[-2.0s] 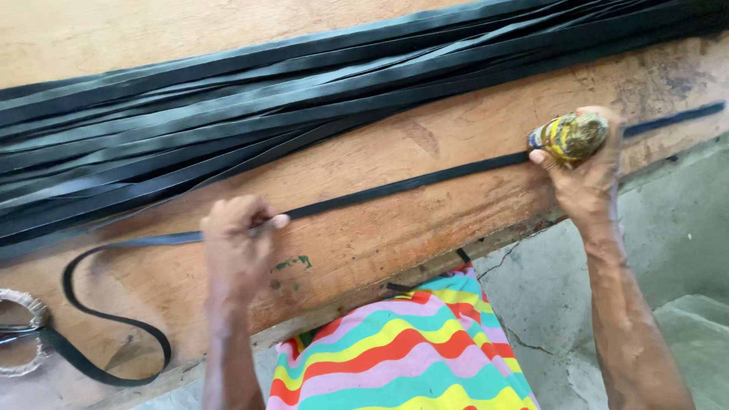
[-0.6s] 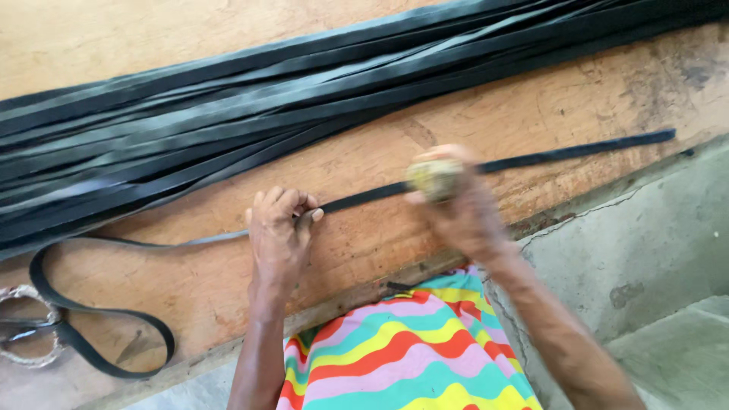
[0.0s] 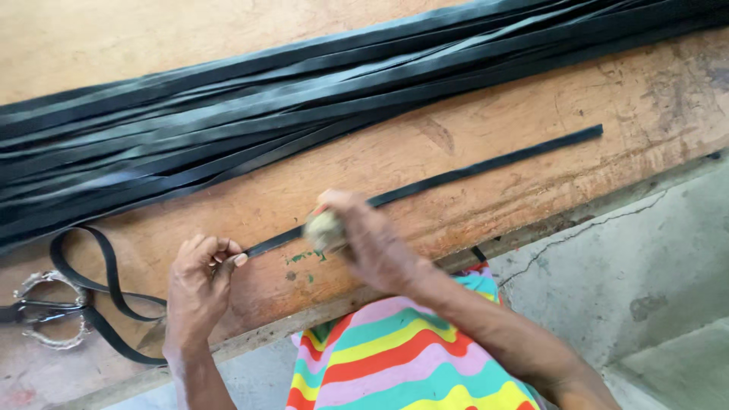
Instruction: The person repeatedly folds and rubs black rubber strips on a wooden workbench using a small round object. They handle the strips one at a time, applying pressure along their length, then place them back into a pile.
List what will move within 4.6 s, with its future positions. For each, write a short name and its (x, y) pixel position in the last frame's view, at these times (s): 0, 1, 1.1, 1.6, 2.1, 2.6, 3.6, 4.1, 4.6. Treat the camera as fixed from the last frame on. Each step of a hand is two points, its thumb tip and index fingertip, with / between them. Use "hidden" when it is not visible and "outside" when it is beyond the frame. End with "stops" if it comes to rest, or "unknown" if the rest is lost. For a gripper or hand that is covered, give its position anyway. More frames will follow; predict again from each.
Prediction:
small bottle with yellow label: (326, 231) (503, 167) (569, 152) (484, 182) (588, 129) (587, 142) stops
folded black rubber strip: (160, 303) (204, 277) (217, 288) (278, 250) (280, 252) (289, 260) (169, 141) (221, 138) hidden
left hand: (243, 257)/(236, 252) (334, 217)/(323, 210) (334, 219)/(325, 214) (270, 255)/(264, 249) (269, 259)/(266, 253) (274, 267)/(271, 260) unknown
right hand: (346, 237)/(339, 200) (463, 184)/(501, 145) (517, 156)/(574, 123) (445, 202)/(476, 166) (535, 140)/(639, 101) (515, 198)/(517, 181) (702, 30)/(710, 24) outside outside

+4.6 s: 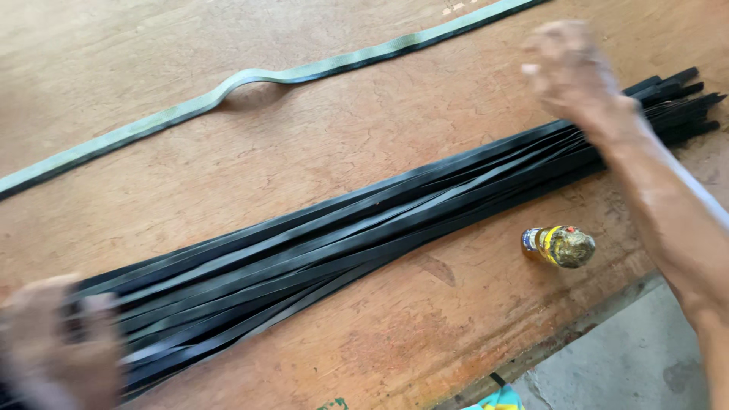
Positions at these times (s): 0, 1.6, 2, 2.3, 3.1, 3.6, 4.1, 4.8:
black rubber strip with pale green inner side: (171, 117) outside outside outside outside outside outside outside
right hand: (532, 68)/(532, 58) (424, 390)/(422, 329) (374, 207)/(370, 196) (369, 195)/(371, 195) (376, 199)/(369, 192) (373, 203)/(371, 194) (395, 165)/(402, 170) (444, 243)/(455, 253)

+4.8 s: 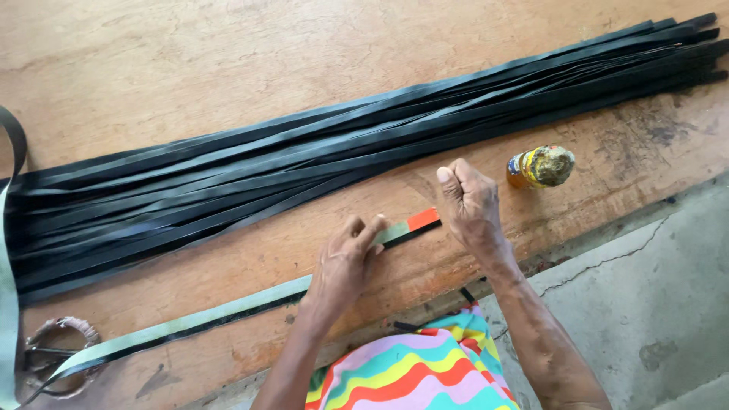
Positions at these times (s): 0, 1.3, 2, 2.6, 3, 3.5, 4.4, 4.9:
small bottle with yellow label: (540, 167) (538, 165) (405, 170) stops
black rubber strip with pale green inner side: (131, 343) (155, 335) (154, 331) (156, 332) (170, 330) (180, 324) stops
left hand: (377, 248)/(384, 223) (398, 261)/(407, 240) (420, 253)/(421, 221) (421, 255)/(415, 239) (419, 236)/(436, 210) (411, 243)/(445, 217) (419, 247)/(450, 225) (420, 246)/(448, 225)
right hand: (436, 169)/(448, 184) (498, 178)/(559, 142) (411, 202)/(438, 138) (445, 234)/(439, 219) (455, 201)/(453, 195) (459, 218)/(457, 210) stops

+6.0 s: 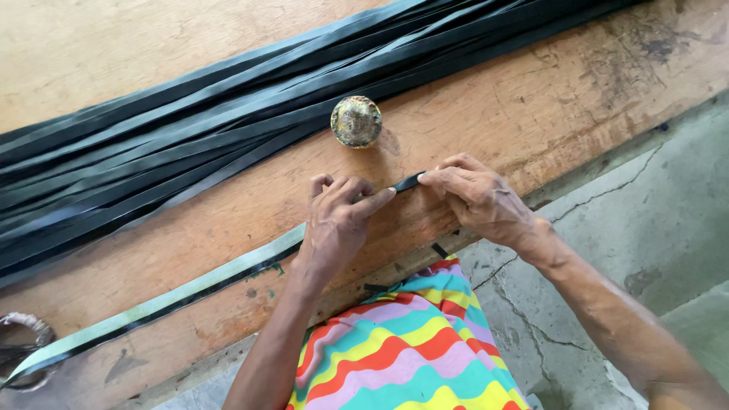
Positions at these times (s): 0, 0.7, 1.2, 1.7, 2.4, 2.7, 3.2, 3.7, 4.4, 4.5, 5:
black rubber strip with pale green inner side: (125, 321) (127, 324) (128, 323) (132, 315) (121, 321) (124, 316) (125, 315) (128, 312) (131, 308) (136, 304) (152, 290)
left hand: (363, 211)/(392, 197) (367, 211)/(390, 199) (364, 212)/(377, 201) (355, 223)/(369, 211) (329, 233)/(348, 221) (321, 235)/(343, 222) (325, 235)/(345, 223) (312, 241)/(332, 222) (300, 242)/(322, 225) (310, 236)/(332, 218) (316, 226)/(343, 213)
right hand: (445, 190)/(423, 179) (447, 198)/(419, 181) (436, 225)/(405, 206) (437, 226)/(404, 205) (396, 233)/(392, 216) (393, 232)/(396, 220) (392, 234)/(386, 214) (382, 243)/(363, 224) (364, 243)/(336, 218) (374, 237)/(349, 210) (398, 220)/(374, 204)

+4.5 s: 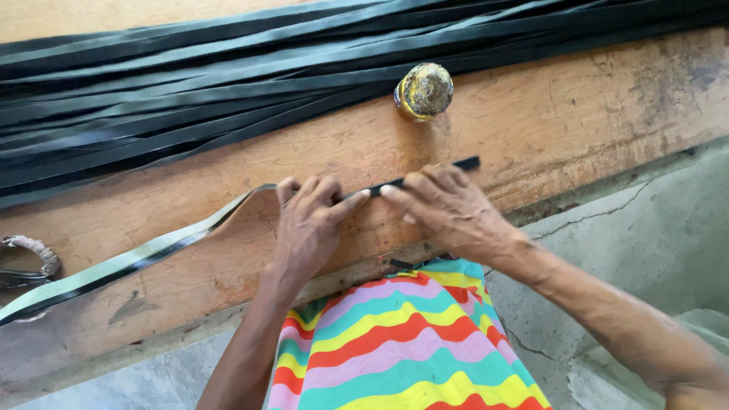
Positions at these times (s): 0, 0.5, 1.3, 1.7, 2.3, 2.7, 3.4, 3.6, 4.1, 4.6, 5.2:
black rubber strip with pale green inner side: (142, 256) (165, 243) (168, 238) (170, 239) (169, 241) (163, 243) (160, 245) (159, 247) (166, 247) (197, 225) (205, 224)
left hand: (341, 209)/(368, 194) (349, 199)/(384, 190) (342, 207)/(375, 187) (319, 212)/(353, 198) (320, 208)/(351, 192) (305, 213)/(335, 200) (292, 220)/(319, 205) (287, 222)/(314, 209) (311, 219)/(340, 199) (323, 210)/(353, 196) (318, 213)/(351, 196)
right hand: (409, 220)/(389, 188) (437, 205)/(417, 185) (411, 218)/(394, 192) (412, 213)/(395, 196) (395, 224)/(369, 195) (399, 221)/(370, 199) (387, 232)/(359, 211) (379, 229)/(356, 210) (370, 223)/(344, 194) (406, 205)/(381, 180) (391, 223)/(369, 198)

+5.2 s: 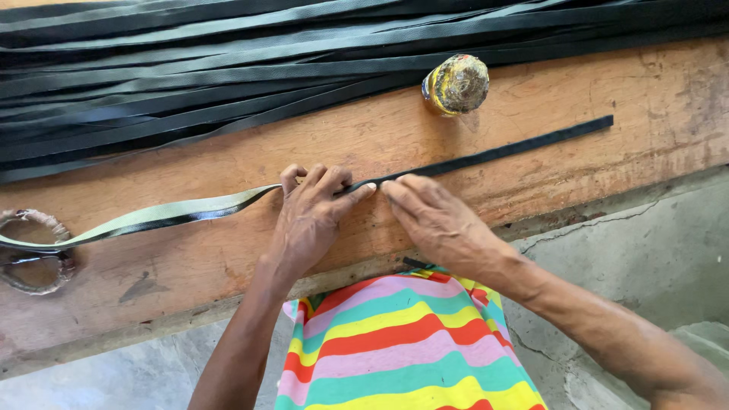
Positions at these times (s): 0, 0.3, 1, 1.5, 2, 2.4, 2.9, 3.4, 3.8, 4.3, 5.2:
black rubber strip with pale green inner side: (216, 206) (211, 204) (225, 204) (247, 183) (248, 184) (245, 185) (233, 190) (233, 195) (226, 198) (211, 208) (279, 181)
left hand: (333, 204)/(369, 190) (313, 209)/(347, 195) (343, 198)/(371, 191) (347, 200)/(383, 187) (344, 201)/(379, 191) (351, 202)/(378, 189) (324, 213)/(354, 200) (320, 216)/(350, 198) (304, 226)/(333, 203) (287, 225)/(313, 204) (377, 204)/(398, 184)
right hand: (408, 222)/(387, 194) (410, 220)/(393, 200) (409, 215)/(390, 185) (438, 203)/(420, 187) (433, 208)/(415, 186) (416, 223)/(399, 200) (413, 216)/(398, 204) (396, 231)/(378, 209) (392, 226)/(371, 204) (385, 233)/(354, 210) (437, 211)/(419, 180)

